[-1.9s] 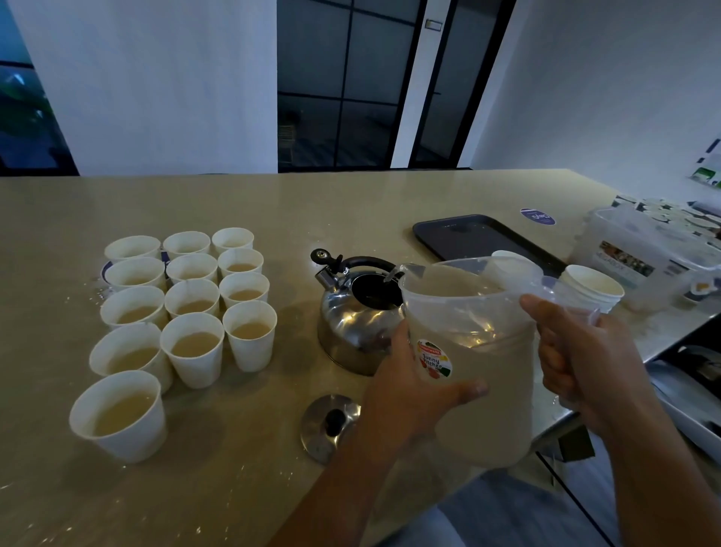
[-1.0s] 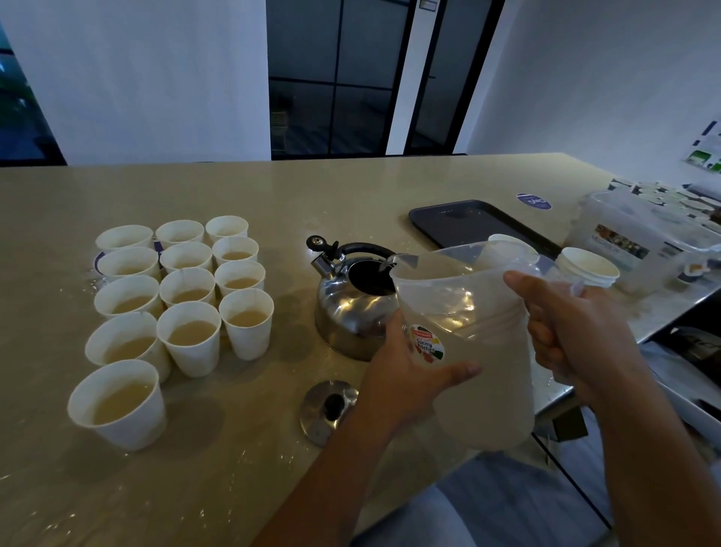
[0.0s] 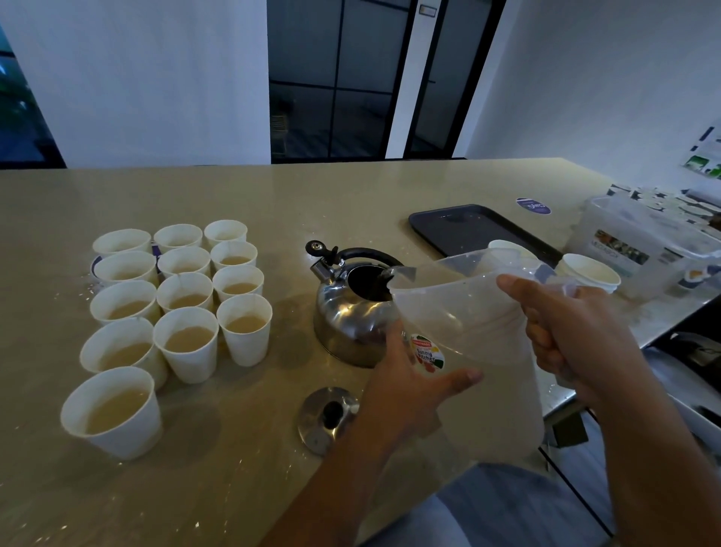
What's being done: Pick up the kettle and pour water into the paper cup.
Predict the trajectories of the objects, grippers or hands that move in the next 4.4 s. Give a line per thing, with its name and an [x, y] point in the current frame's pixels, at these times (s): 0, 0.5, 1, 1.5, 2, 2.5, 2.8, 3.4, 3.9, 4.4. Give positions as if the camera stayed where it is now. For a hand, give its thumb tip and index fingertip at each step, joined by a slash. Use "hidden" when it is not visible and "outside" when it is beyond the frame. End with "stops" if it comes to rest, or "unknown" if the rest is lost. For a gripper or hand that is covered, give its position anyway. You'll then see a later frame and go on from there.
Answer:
clear plastic pitcher: [475, 352] [473, 351] [472, 351] [468, 350] [465, 349] [464, 351] [464, 351] [458, 347] stops
left hand: [479, 376]/[420, 319] [484, 373]/[416, 318] [477, 373]/[420, 320] [474, 371]/[421, 322] [471, 369]/[419, 320] [468, 371]/[420, 327] [464, 373]/[419, 328] [465, 361]/[414, 318] stops
right hand: [506, 277]/[536, 318] [499, 274]/[533, 313] [492, 270]/[523, 311] [483, 270]/[513, 309] [477, 269]/[506, 305] [465, 272]/[495, 307] [459, 273]/[493, 313] [462, 265]/[488, 302] stops

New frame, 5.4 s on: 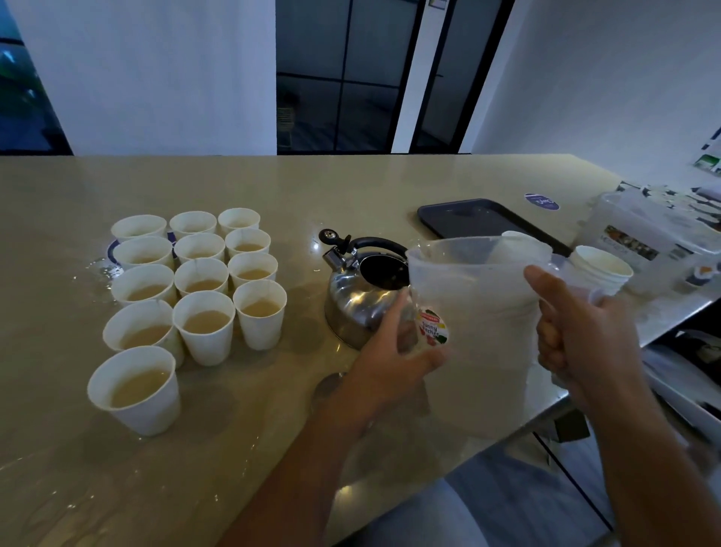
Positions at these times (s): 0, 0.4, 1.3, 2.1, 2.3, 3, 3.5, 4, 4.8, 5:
clear plastic pitcher: [479, 333] [482, 340] [509, 346] [509, 349] [511, 348] [513, 346] [508, 339] [511, 341] [511, 355] [509, 359]
steel kettle lid with black knob: [330, 395] [356, 415] [396, 271] [389, 274] [389, 274] [379, 267] stops
left hand: [453, 351]/[409, 291] [371, 398]/[368, 381] [404, 254]/[411, 265] [401, 282]/[409, 273] [399, 281]/[410, 272] [392, 274]/[403, 266] [402, 283]/[400, 258] [391, 268]/[388, 259] [390, 281]/[378, 230] [401, 304]/[389, 258]
right hand: [534, 268]/[546, 317] [546, 312]/[550, 364] [583, 366]/[551, 409] [584, 367]/[552, 410] [586, 366]/[554, 408] [587, 364]/[554, 408] [586, 368]/[557, 409] [587, 368]/[551, 407] [579, 379]/[547, 410] [607, 360]/[547, 403]

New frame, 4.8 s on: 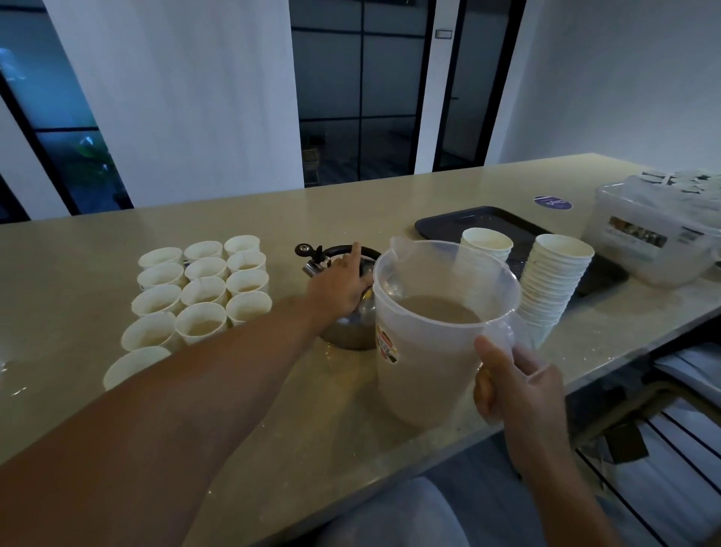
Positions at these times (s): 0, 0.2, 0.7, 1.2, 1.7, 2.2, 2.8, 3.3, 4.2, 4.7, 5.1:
clear plastic pitcher: [437, 330] [436, 335] [418, 319] [454, 85] [591, 95] [596, 209] [596, 222] stops
left hand: [366, 285]/[354, 241] [376, 305]/[364, 264] [342, 316]/[363, 285] [389, 155]/[386, 96] [456, 190]/[477, 167] [393, 255]/[408, 251] [375, 271]/[383, 268] [387, 264]/[396, 264] [377, 269]/[382, 264] stops
right hand: [487, 344]/[479, 382] [515, 325]/[479, 375] [502, 288]/[475, 312] outside/[551, 21] [714, 9]/[678, 53] [654, 178]/[640, 199] [645, 204]/[636, 218] [653, 205]/[646, 220] unknown

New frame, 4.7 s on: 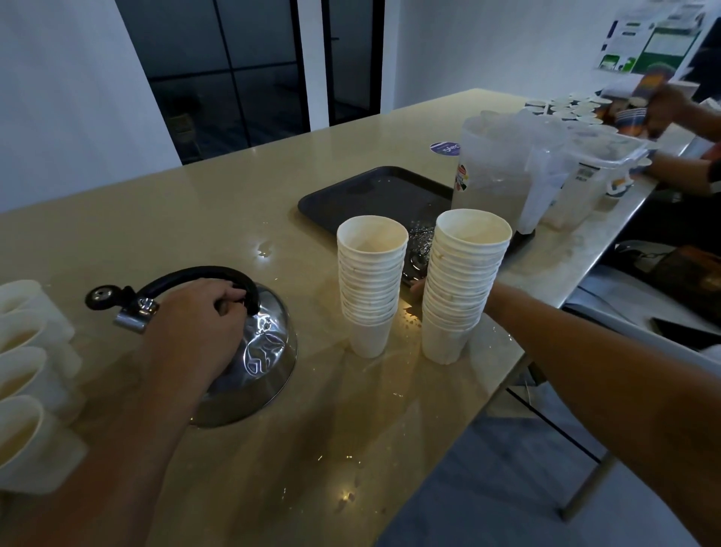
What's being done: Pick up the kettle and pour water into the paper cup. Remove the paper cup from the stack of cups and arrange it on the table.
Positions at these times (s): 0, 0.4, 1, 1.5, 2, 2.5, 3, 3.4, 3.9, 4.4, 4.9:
short stack of white paper cups: [371, 261] [371, 261] [371, 261] [371, 261] [371, 261] [371, 261] [371, 261] [371, 261] [366, 264] [358, 199] [40, 456]
left hand: [230, 298]/[242, 288] [230, 299]/[242, 288] [192, 335]/[189, 295] [180, 363]/[187, 321] [172, 373]/[191, 331] [129, 437]/[139, 388] outside/[99, 522] [330, 354]/[304, 293] [396, 320]/[351, 264] [401, 315]/[335, 255] [131, 475]/outside

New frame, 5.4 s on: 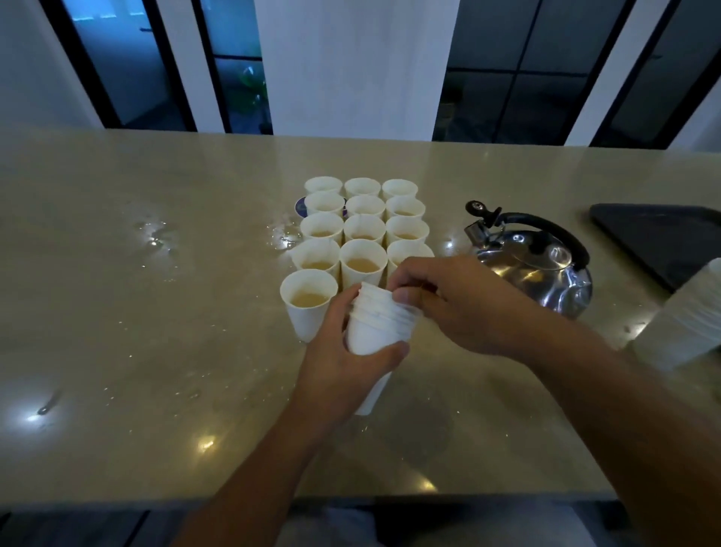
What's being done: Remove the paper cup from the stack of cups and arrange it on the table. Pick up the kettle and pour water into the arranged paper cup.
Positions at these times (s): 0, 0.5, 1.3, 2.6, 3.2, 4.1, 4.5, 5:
steel kettle with black handle: [532, 271] [532, 271] [532, 271] [532, 271] [524, 278] [503, 296] stops
steel kettle lid with black knob: [536, 247] [536, 247] [536, 247] [536, 247] [538, 241] [515, 246] [495, 248] [493, 248]
short stack of white paper cups: [376, 338] [379, 350] [362, 355] stops
white paper cup: hidden [388, 289] [390, 306] hidden [365, 302] stops
left hand: [407, 344]/[365, 285] [408, 350]/[365, 282] [390, 389]/[350, 321] [461, 238]/[469, 212] [486, 206]/[509, 180] [445, 221]/[451, 212] [427, 235]/[430, 226] [423, 246]/[424, 236]
right hand: [395, 290]/[388, 297] [404, 264]/[394, 266] [417, 335]/[398, 321] [520, 204]/[530, 212] [521, 203]/[522, 200] [480, 187]/[476, 181] [450, 198]/[448, 190] [440, 204]/[435, 200]

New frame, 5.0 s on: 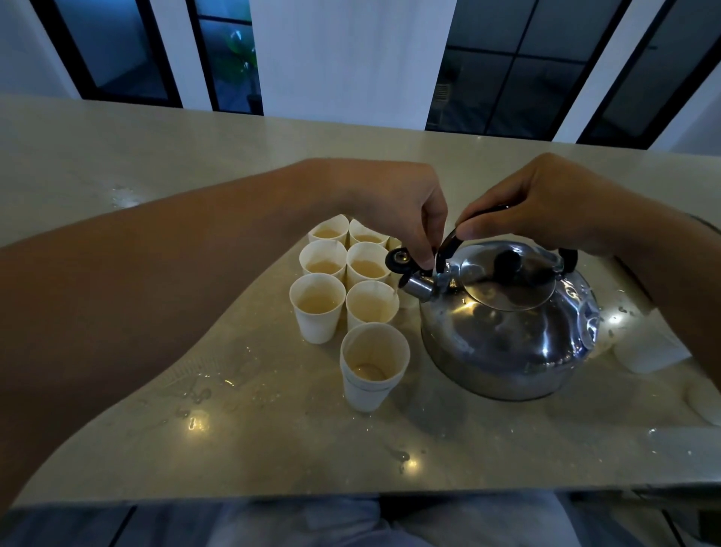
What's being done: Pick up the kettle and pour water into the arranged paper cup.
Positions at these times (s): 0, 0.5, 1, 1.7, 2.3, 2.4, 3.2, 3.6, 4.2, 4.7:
steel kettle with black handle: [508, 316] [508, 315] [513, 314] [509, 316] [548, 302] [544, 297] [548, 286] stops
steel kettle lid with black knob: [508, 274] [506, 273] [507, 274] [512, 273] [563, 272] [561, 271] [558, 267] stops
short stack of white paper cups: [373, 367] [373, 367] [373, 367] [373, 367] [373, 367] [373, 367] [373, 367] [374, 363] [409, 357] [405, 375]
white paper cup: [374, 354] [374, 354] [374, 354] [374, 354] [374, 354] [374, 354] [374, 354] [377, 353] [422, 322] [458, 280]
left hand: [436, 263]/[436, 251] [433, 264]/[433, 253] [435, 268]/[432, 255] [442, 256]/[443, 246] [521, 249]/[519, 241] [519, 247]/[519, 240] [463, 229]/[478, 222] [370, 399]/[360, 322] [449, 370]/[417, 307] [432, 421]/[408, 333]
right hand: [458, 227]/[453, 221] [454, 230]/[449, 224] [454, 235]/[450, 227] [469, 225]/[467, 222] [544, 208]/[576, 238] [545, 210]/[572, 237] [466, 262]/[462, 256] [398, 385]/[378, 371] [455, 335]/[432, 324] [476, 295]/[474, 278]

